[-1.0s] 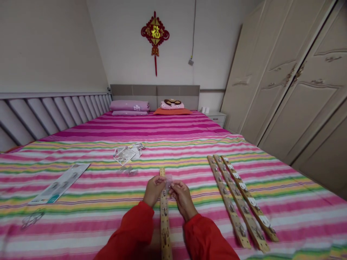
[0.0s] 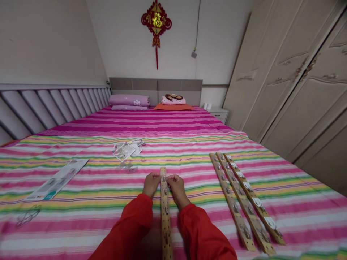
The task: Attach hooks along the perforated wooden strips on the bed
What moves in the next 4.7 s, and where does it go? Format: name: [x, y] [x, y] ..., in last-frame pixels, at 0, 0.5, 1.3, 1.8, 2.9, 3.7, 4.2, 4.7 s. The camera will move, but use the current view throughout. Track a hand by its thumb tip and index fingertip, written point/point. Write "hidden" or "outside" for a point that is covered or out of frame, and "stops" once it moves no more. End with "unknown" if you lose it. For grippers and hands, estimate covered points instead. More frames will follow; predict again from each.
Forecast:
clear adhesive hook: hidden hidden hidden [127, 165] [171, 174] [171, 173] [171, 168] [162, 163]
left hand: [162, 176]/[160, 177] [163, 178]/[164, 174] [138, 169]/[138, 164] [133, 170]/[133, 171] [171, 176]/[171, 169] [171, 170]/[169, 166] [171, 168]/[168, 166] [163, 160]/[160, 163]
right hand: [167, 178]/[168, 179] [165, 179]/[165, 175] [167, 175]/[166, 169] [170, 173]/[168, 168] [175, 173]/[175, 174] [177, 172]/[175, 170] [175, 170]/[176, 173] [169, 169]/[168, 170]

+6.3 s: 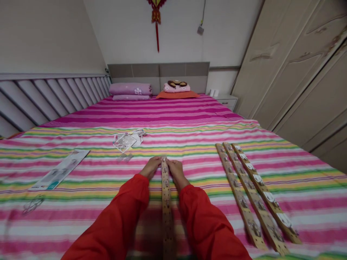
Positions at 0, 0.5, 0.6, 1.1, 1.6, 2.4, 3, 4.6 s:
perforated wooden strip: [166, 204] [166, 204] [166, 204] [166, 204] [167, 217] [167, 228] [165, 234] [171, 234]
left hand: [167, 159]/[166, 160] [165, 158]/[165, 160] [166, 158]/[165, 160] [152, 180]/[152, 176] [161, 195]/[165, 191] [165, 195]/[168, 190] [165, 194]/[166, 190] [160, 187]/[162, 185]
right hand: [166, 159]/[168, 165] [166, 160]/[169, 165] [166, 160]/[168, 166] [166, 159]/[168, 167] [166, 163]/[169, 170] [183, 216]/[180, 212] outside outside

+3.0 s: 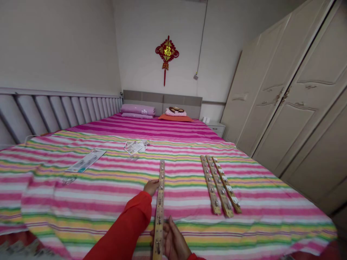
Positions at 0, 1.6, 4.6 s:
perforated wooden strip: [160, 205] [165, 202] [169, 190]
left hand: [162, 184]/[162, 182] [159, 178]/[160, 181] [147, 220]/[119, 182]
right hand: [169, 216]/[158, 228] [174, 220]/[158, 230] [217, 220]/[248, 200]

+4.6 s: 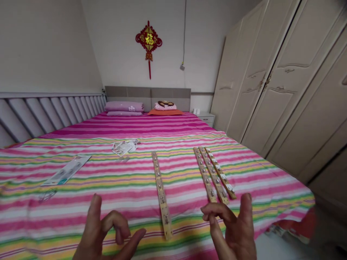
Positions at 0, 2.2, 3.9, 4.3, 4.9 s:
perforated wooden strip: [161, 192] [127, 181] hidden hidden [145, 186]
left hand: [137, 231]/[98, 194] [119, 166]/[120, 164] [110, 162]/[112, 161] [110, 158]/[115, 160] unknown
right hand: [213, 216]/[243, 191] [129, 184]/[126, 195] unknown

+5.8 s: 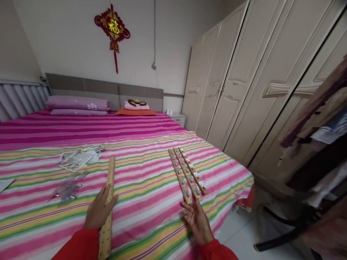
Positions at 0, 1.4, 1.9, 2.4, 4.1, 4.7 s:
perforated wooden strip: [180, 176] [96, 194] [102, 195] [103, 191] [118, 195] [121, 195]
left hand: [114, 193]/[110, 184] [98, 196]/[87, 190] [93, 187]/[97, 184] [82, 185]/[91, 184] [73, 171]/[77, 172] [124, 196]/[124, 186]
right hand: [194, 196]/[190, 202] [97, 212]/[92, 214] [96, 209]/[96, 221] [102, 199]/[101, 211] [127, 225]/[122, 222] [128, 216]/[118, 229]

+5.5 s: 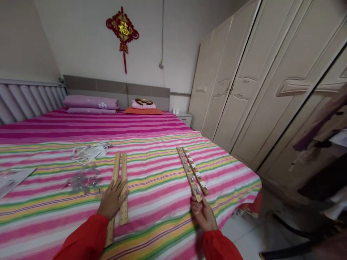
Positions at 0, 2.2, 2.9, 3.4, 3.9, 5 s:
perforated wooden strip: [189, 174] [98, 186] [115, 186] [127, 186] [130, 184] [130, 184]
wooden strip with white hooks: [195, 170] [195, 170] [195, 170] [195, 170] [195, 170] [157, 170]
left hand: [126, 191]/[126, 181] [98, 166]/[105, 166] [84, 159]/[91, 164] [119, 176]/[121, 168] [137, 194]/[139, 182] [144, 188]/[136, 177]
right hand: [198, 192]/[196, 194] [107, 204]/[107, 210] unknown

